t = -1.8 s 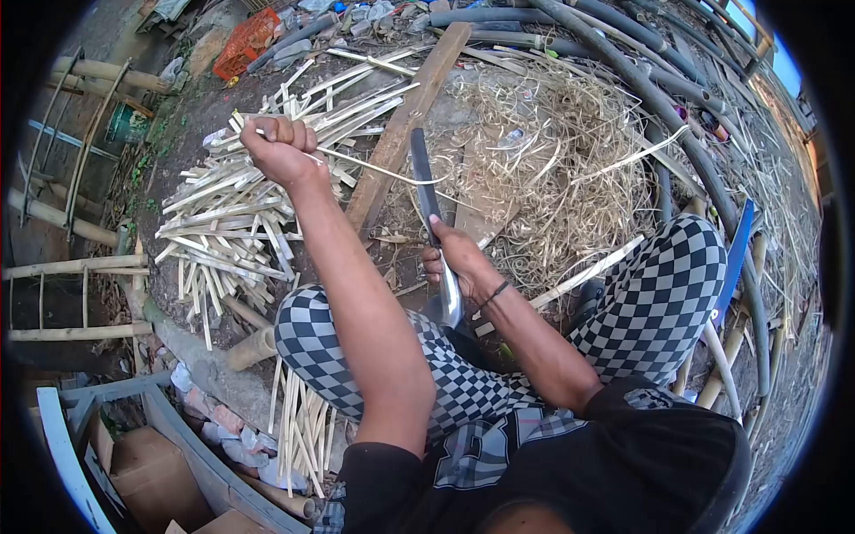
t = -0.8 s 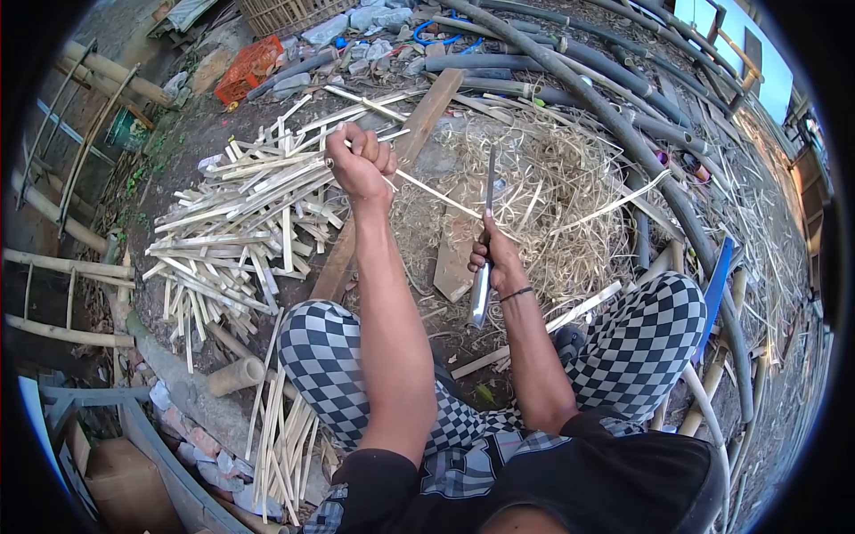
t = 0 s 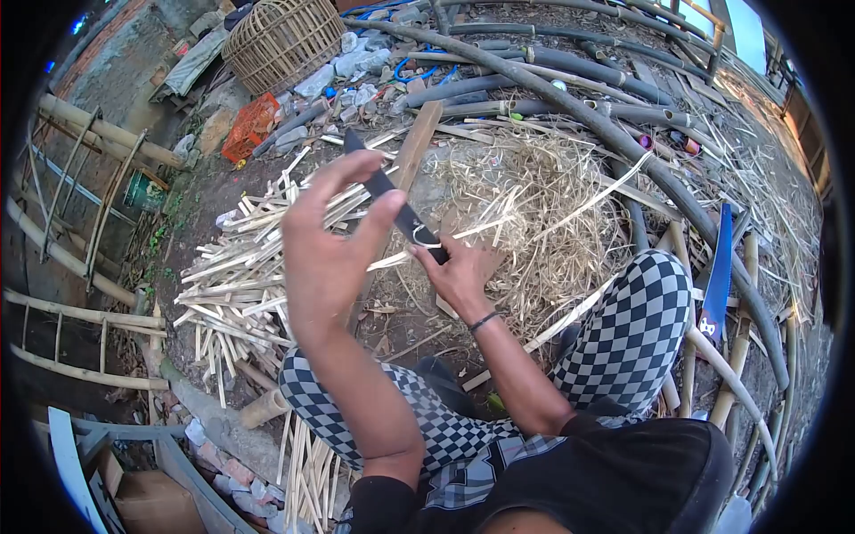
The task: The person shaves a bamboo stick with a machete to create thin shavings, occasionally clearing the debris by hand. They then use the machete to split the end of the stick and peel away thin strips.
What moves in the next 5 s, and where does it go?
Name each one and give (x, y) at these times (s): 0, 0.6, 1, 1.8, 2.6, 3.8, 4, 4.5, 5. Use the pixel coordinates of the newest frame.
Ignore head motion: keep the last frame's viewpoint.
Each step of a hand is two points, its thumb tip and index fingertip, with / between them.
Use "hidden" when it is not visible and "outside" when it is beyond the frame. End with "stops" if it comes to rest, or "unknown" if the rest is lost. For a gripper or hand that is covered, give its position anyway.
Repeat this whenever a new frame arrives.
machete: (412, 224) (374, 278) (412, 247) (481, 229) (442, 220) (438, 229) (451, 247) (442, 222) (468, 253)
thin bamboo stick: (425, 250) (423, 250) (383, 230) (402, 180) (401, 183) (391, 191) (391, 195) (394, 185) (402, 188)
left hand: (396, 190)/(375, 154) (452, 236)/(446, 247) (395, 152)/(393, 164) (378, 122)/(376, 133) (399, 139)/(391, 140) (375, 145)/(372, 145) (384, 147)/(375, 149) (384, 144)/(376, 150) (385, 143)/(382, 135)
right hand: (414, 248)/(431, 242) (385, 292)/(393, 279) (422, 268)/(427, 244) (496, 255)/(498, 249) (443, 229)/(449, 219) (439, 236)/(445, 224) (453, 253)/(458, 244) (448, 246)/(448, 234) (469, 254)/(472, 249)

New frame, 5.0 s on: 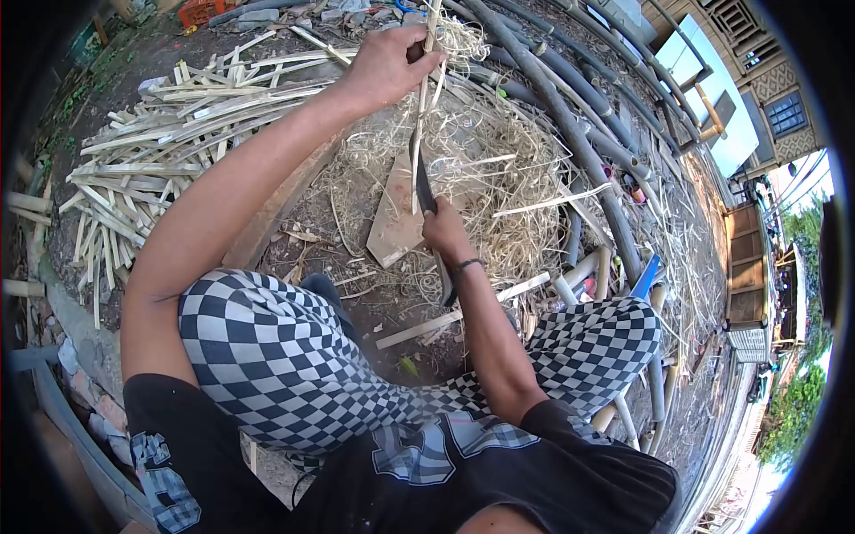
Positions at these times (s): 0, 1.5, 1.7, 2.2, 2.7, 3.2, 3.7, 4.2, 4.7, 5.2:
machete: (427, 203) (434, 188) (443, 171) (421, 182) (429, 173) (421, 210) (422, 216) (418, 245) (442, 178) (439, 175)
thin bamboo stick: (422, 107) (427, 111) (429, 111) (404, 113) (413, 114) (418, 115) (428, 121) (421, 115) (428, 116) (416, 123)
left hand: (438, 53)/(430, 43) (453, 78)/(447, 73) (451, 76)/(443, 73) (419, 67)/(407, 63) (423, 72)/(417, 70) (433, 70)/(425, 73) (450, 71)/(441, 71) (437, 66)/(421, 64) (444, 78)/(448, 74) (417, 83)/(435, 79)
right hand: (429, 204)/(432, 199) (431, 191)/(439, 182) (437, 181)/(446, 173) (419, 190)/(428, 185) (427, 184)/(436, 177) (420, 220)/(428, 214) (420, 229)/(427, 223) (415, 248)/(422, 244) (435, 186)/(434, 188) (433, 178)/(431, 181)

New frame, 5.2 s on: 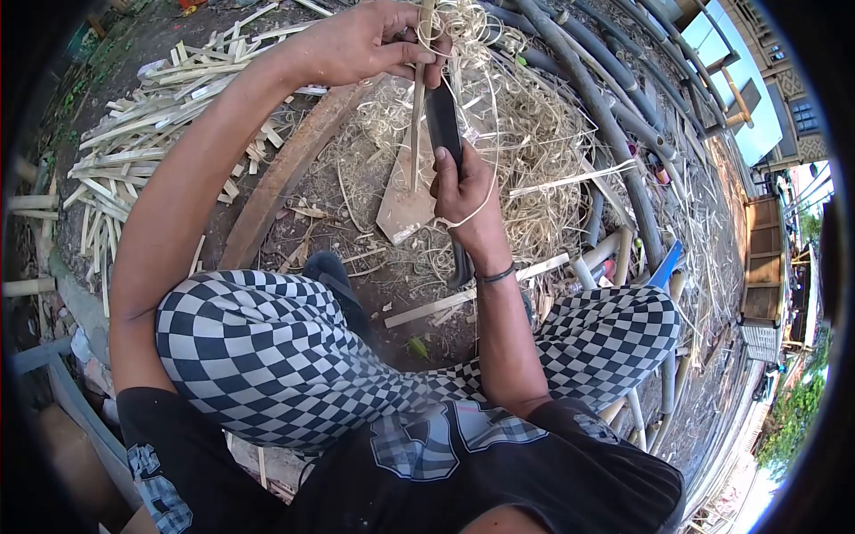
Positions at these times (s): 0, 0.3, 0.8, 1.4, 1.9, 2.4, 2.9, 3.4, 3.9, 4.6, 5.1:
machete: (448, 150) (449, 147) (426, 170) (441, 158) (432, 177) (425, 217) (492, 172) (648, 198) (618, 190) (613, 188) (610, 188)
thin bamboo stick: (418, 91) (421, 92) (411, 91) (414, 99) (417, 99) (405, 101) (452, 134) (591, 184) (556, 157) (543, 158) (549, 148)
left hand: (418, 45)/(440, 41) (409, 50)/(433, 41) (431, 41)/(432, 35) (417, 52)/(437, 42) (431, 40)/(443, 31) outside (371, 49)/(366, 50) (363, 111)/(360, 119) (383, 31)/(395, 60) (376, 59)/(339, 80) (365, 151)/(375, 129)
right hand: (441, 153)/(440, 155) (441, 154)/(445, 153) (425, 170)/(430, 164) (434, 166)/(437, 155) (425, 183)/(431, 185) (419, 224)/(425, 228) (502, 163)/(477, 174) (645, 190)/(633, 190) (621, 176)/(609, 179) (613, 174)/(606, 177) (610, 175)/(602, 178)

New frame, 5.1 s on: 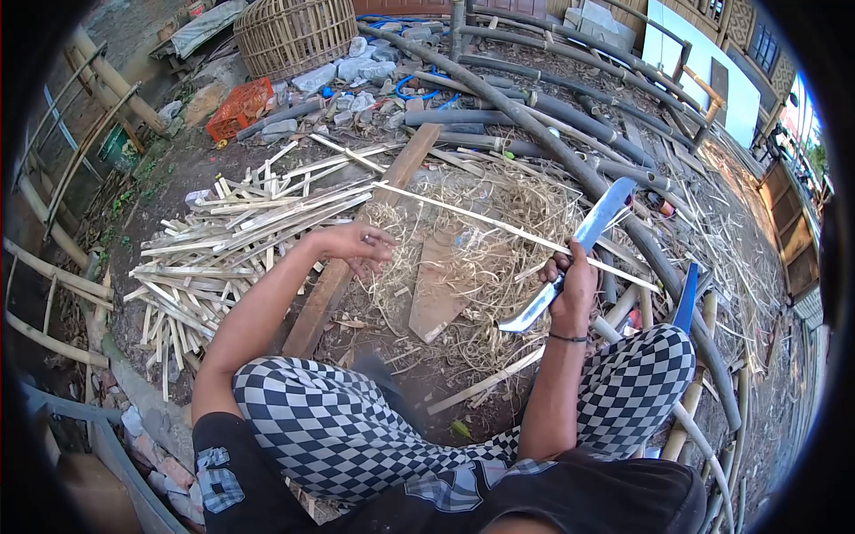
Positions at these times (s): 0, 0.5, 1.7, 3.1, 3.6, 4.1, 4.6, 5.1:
machete: (578, 246) (565, 249) (476, 272) (427, 265) (474, 260) (446, 259) (414, 270) (414, 266)
thin bamboo stick: (518, 232) (500, 229) (406, 173) (423, 213) (406, 233) (411, 217) (416, 228) (426, 231)
left hand: (382, 268)/(389, 249) (358, 161)/(367, 169) (364, 119)/(375, 126) (400, 167)/(409, 191) (348, 139)/(344, 186) (359, 129)/(353, 177) (349, 139)/(356, 192) (367, 141)/(372, 196)
right hand: (574, 235)/(570, 240) (564, 236)/(557, 237) (508, 245)/(475, 260) (430, 283)/(436, 278) (466, 261)/(474, 259) (445, 273)/(453, 271) (416, 293)/(422, 285) (420, 291)/(423, 280)

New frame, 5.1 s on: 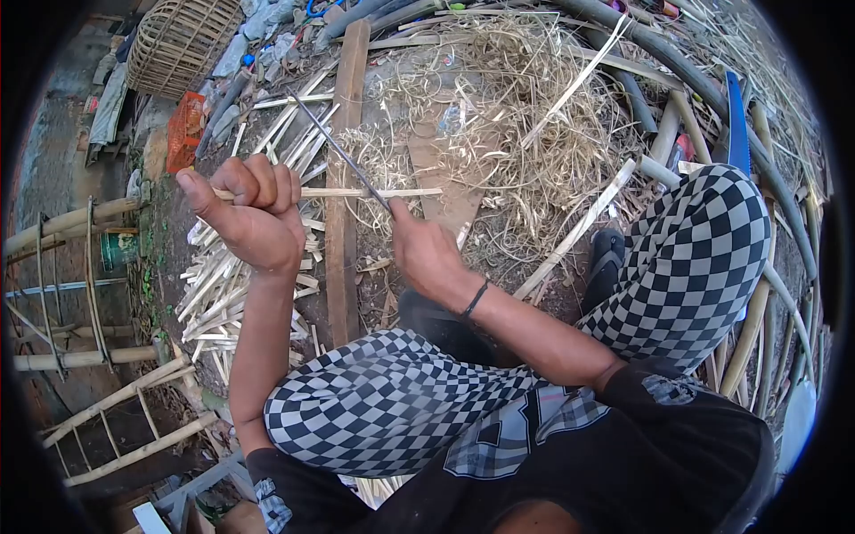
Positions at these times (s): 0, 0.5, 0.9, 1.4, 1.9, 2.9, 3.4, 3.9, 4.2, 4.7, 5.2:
machete: (381, 200) (388, 198) (401, 197) (421, 203) (455, 210) (465, 221) (414, 207) (394, 200) (448, 213) (451, 216) (360, 211)
thin bamboo stick: (327, 192) (332, 198) (333, 203) (332, 202) (327, 200) (324, 197) (324, 201) (324, 203) (319, 198) (309, 194) (306, 193)
left hand: (173, 174)/(240, 202) (185, 178)/(239, 211) (205, 172)/(252, 213) (195, 171)/(238, 208) (184, 170)/(231, 205) (198, 170)/(230, 209) (186, 176)/(234, 221) (199, 175)/(233, 227) (194, 166)/(225, 217) (162, 169)/(225, 193) (169, 157)/(222, 188)
right hand: (401, 226)/(399, 210) (413, 227)/(406, 210) (425, 221)/(416, 202) (444, 224)/(438, 210) (463, 221)/(460, 206) (476, 242)/(475, 229) (432, 230)/(433, 214) (416, 225)/(412, 208) (460, 228)/(457, 216) (463, 233)/(462, 219) (382, 237)/(382, 219)

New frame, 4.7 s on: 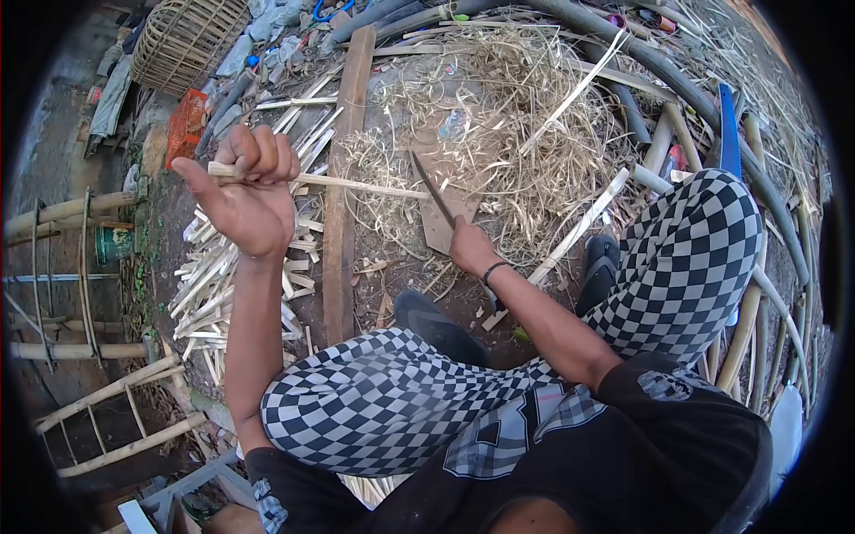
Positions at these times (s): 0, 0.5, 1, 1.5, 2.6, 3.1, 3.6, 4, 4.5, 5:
machete: (450, 220) (367, 206) (382, 209) (393, 210) (456, 215) (432, 224) (427, 217) (455, 213) (363, 199) (382, 205)
thin bamboo stick: (325, 180) (320, 181) (324, 183) (321, 188) (309, 185) (304, 194) (314, 189) (319, 173) (316, 179) (323, 179)
left hand: (180, 143)/(240, 174) (187, 134)/(236, 170) (186, 135)/(221, 178) (191, 140)/(219, 182) (164, 167)/(218, 166) (167, 182)/(216, 188) (158, 176)/(209, 179) (168, 172)/(214, 163) (182, 159)/(232, 172) (176, 169)/(220, 183)
right hand: (461, 236)/(461, 224) (387, 232)/(388, 215) (398, 228)/(399, 214) (411, 231)/(408, 216) (453, 217)/(448, 212) (440, 236)/(440, 229) (441, 238)/(440, 226) (464, 228)/(462, 216) (385, 222)/(390, 211) (392, 216)/(397, 210)

